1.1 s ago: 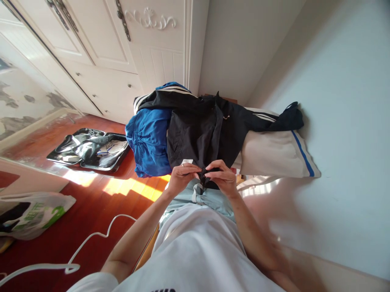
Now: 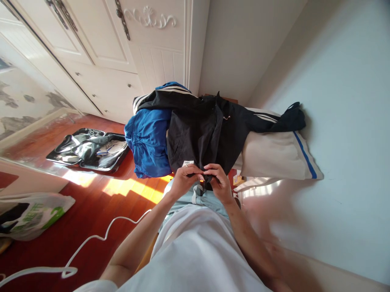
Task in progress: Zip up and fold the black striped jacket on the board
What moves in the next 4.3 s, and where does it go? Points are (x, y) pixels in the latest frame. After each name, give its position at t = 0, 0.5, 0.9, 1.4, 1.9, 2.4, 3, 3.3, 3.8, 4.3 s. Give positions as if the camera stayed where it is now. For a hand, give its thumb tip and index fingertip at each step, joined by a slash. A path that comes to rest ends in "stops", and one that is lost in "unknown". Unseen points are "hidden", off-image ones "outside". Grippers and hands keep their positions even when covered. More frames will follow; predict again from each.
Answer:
left hand: (206, 176)/(205, 175) (205, 179)/(205, 175) (206, 183)/(205, 179) (211, 185)/(206, 177) (209, 183)/(203, 176) (205, 180)/(202, 180) (205, 179)/(204, 184) (206, 181)/(203, 185) (204, 180)/(203, 186) (202, 180)/(202, 185)
right hand: (210, 178)/(204, 173) (210, 177)/(206, 175) (211, 177)/(206, 175) (212, 176)/(207, 176) (207, 177)/(203, 175) (211, 181)/(207, 183) (209, 186)/(207, 191) (209, 187)/(208, 191) (209, 186)/(207, 191) (207, 184)/(210, 189)

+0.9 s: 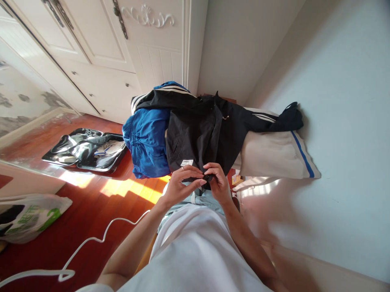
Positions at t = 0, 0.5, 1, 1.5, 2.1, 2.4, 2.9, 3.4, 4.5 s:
left hand: (205, 183)/(204, 179) (210, 185)/(205, 177) (208, 183)/(202, 176) (204, 180)/(201, 180) (204, 179)/(203, 184) (205, 181)/(203, 185) (203, 180)/(202, 186) (201, 180)/(202, 185) (192, 171)/(194, 175)
right hand: (210, 176)/(206, 175) (211, 176)/(206, 176) (206, 177)/(203, 175) (210, 181)/(206, 183) (209, 186)/(207, 191) (208, 187)/(208, 191) (208, 186)/(206, 191) (206, 184)/(209, 189) (214, 144)/(214, 145)

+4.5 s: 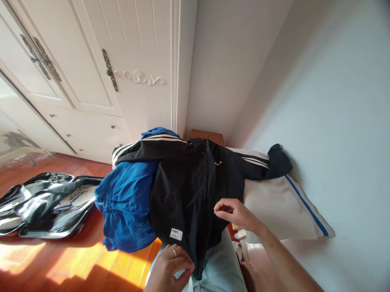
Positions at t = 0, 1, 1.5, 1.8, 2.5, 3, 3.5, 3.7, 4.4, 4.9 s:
left hand: (190, 263)/(194, 272) (192, 189)/(194, 191) (211, 161)/(210, 163) (201, 150)/(200, 148) (198, 145)/(197, 148) (203, 148)/(202, 145) (202, 157)/(201, 152) stops
right hand: (215, 213)/(214, 210) (209, 164)/(209, 160) (220, 172)/(216, 168) (219, 157)/(217, 154) (208, 150)/(209, 149) (210, 147)/(208, 148) (208, 151)/(207, 146) (207, 153)/(205, 146) (208, 157)/(201, 150) (205, 153)/(201, 154)

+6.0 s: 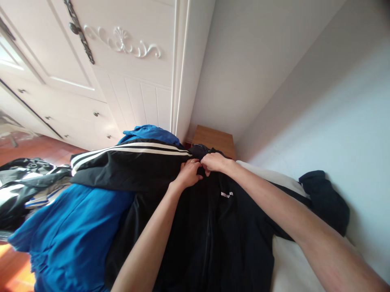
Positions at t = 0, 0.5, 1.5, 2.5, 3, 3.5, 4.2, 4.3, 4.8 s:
left hand: (200, 177)/(203, 167) (199, 176)/(203, 167) (200, 168)/(202, 163) stops
right hand: (207, 174)/(207, 170) (209, 172)/(207, 171) (207, 172)/(210, 174) (216, 151)/(216, 150) (216, 150)/(216, 149) (213, 149)/(213, 150) (212, 149)/(214, 148) (212, 149)/(213, 148) (209, 152)/(207, 149)

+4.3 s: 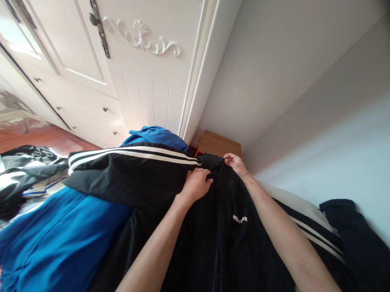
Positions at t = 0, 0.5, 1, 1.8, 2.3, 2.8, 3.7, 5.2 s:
black jacket with white stripes: (212, 247) (212, 247) (212, 247) (207, 249) (208, 265) (203, 265) (202, 273) (207, 289)
left hand: (211, 179)/(211, 175) (211, 179)/(211, 175) (211, 179)/(211, 175) (211, 178)/(211, 173) (230, 250)/(233, 238) (215, 291)/(216, 255) outside/(214, 254) outside
right hand: (224, 161)/(224, 158) (220, 163)/(217, 159) (219, 164)/(221, 161) (218, 192)/(217, 182) outside/(230, 278) outside outside outside

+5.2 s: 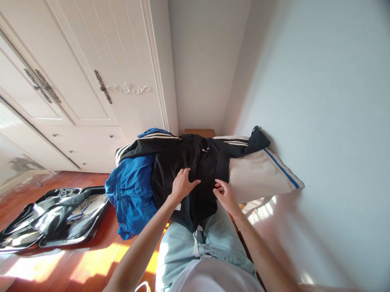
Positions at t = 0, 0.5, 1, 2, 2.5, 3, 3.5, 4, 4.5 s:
black jacket with white stripes: (194, 170) (193, 171) (195, 175) (194, 181) (194, 184) (195, 181) (195, 179) (193, 173) (192, 171)
left hand: (196, 180)/(190, 170) (195, 206)/(186, 206) (188, 212)/(184, 220) (152, 219)/(154, 215) (149, 224)/(144, 226) (149, 185)/(147, 183) (153, 145)/(146, 138) (138, 132)/(138, 135) (147, 131)/(147, 131)
right hand: (215, 189)/(215, 181) (213, 200)/(215, 193) (221, 200)/(221, 195) unknown

